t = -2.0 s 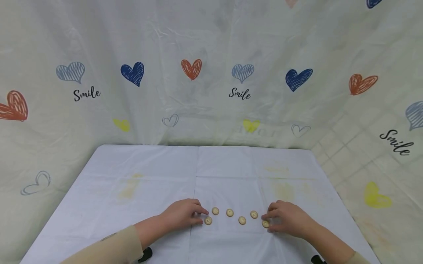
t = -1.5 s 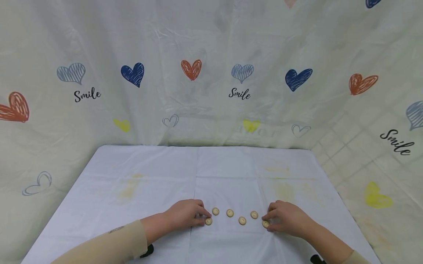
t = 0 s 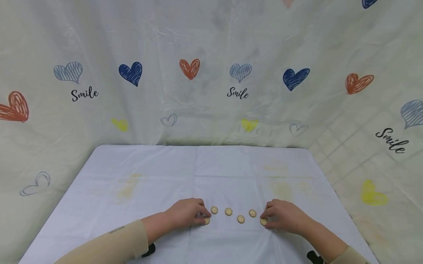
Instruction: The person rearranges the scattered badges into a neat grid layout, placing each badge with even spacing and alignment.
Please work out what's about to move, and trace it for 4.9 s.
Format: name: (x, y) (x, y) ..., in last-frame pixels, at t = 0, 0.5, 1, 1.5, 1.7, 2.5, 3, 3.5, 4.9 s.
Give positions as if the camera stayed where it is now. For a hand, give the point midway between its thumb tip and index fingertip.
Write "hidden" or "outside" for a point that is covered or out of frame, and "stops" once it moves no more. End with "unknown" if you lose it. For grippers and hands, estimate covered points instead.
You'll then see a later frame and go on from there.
round gold badge: (264, 221) (260, 214) (245, 198) (228, 188) (224, 186) (212, 181) stops
right hand: (269, 226) (267, 218) (252, 201) (234, 190) (229, 188) (218, 183) (226, 184) (251, 199) (259, 215)

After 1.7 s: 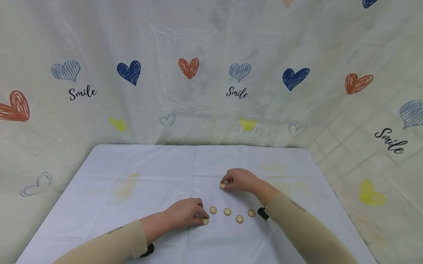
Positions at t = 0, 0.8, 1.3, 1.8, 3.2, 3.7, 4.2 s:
round gold badge: (223, 186) (211, 180) stops
round gold badge: (251, 213) (251, 213) (251, 213) (251, 213) (252, 213) (251, 208) (242, 193)
right hand: (228, 187) (217, 182) (225, 183) (250, 199) (258, 215) (257, 210) (248, 196)

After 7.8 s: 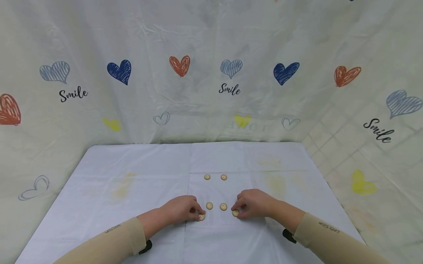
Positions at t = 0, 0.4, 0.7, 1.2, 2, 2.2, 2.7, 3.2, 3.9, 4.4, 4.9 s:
round gold badge: (235, 213) (236, 209) (238, 199) (241, 179) stops
right hand: (241, 215) (243, 211) (243, 201) (247, 181) (246, 178) (246, 178) (243, 184) (232, 206) (229, 209) (229, 208) (233, 201)

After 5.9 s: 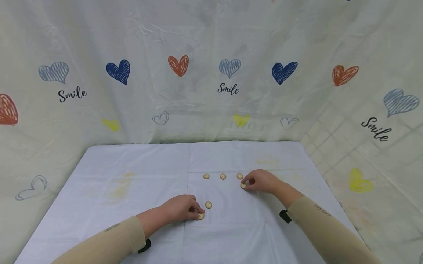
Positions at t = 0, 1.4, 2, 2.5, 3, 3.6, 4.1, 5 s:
round gold badge: (208, 205) (208, 205) (208, 205) (209, 203) (215, 194) (223, 185) stops
right hand: (249, 188) (219, 202) (214, 207) (215, 204) (220, 196) (230, 187) (230, 187) (236, 185)

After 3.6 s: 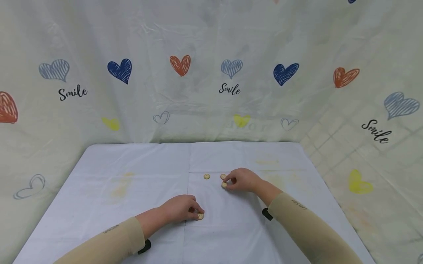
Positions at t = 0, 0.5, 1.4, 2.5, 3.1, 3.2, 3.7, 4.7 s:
round gold badge: (200, 216) (201, 216) (201, 216) (201, 216) (201, 216) (201, 216) (199, 197) hidden
left hand: (206, 218) (207, 218) (207, 219) (207, 219) (207, 219) (207, 219) (205, 201) unknown
right hand: (230, 187) (231, 187) (237, 186) (250, 188) stops

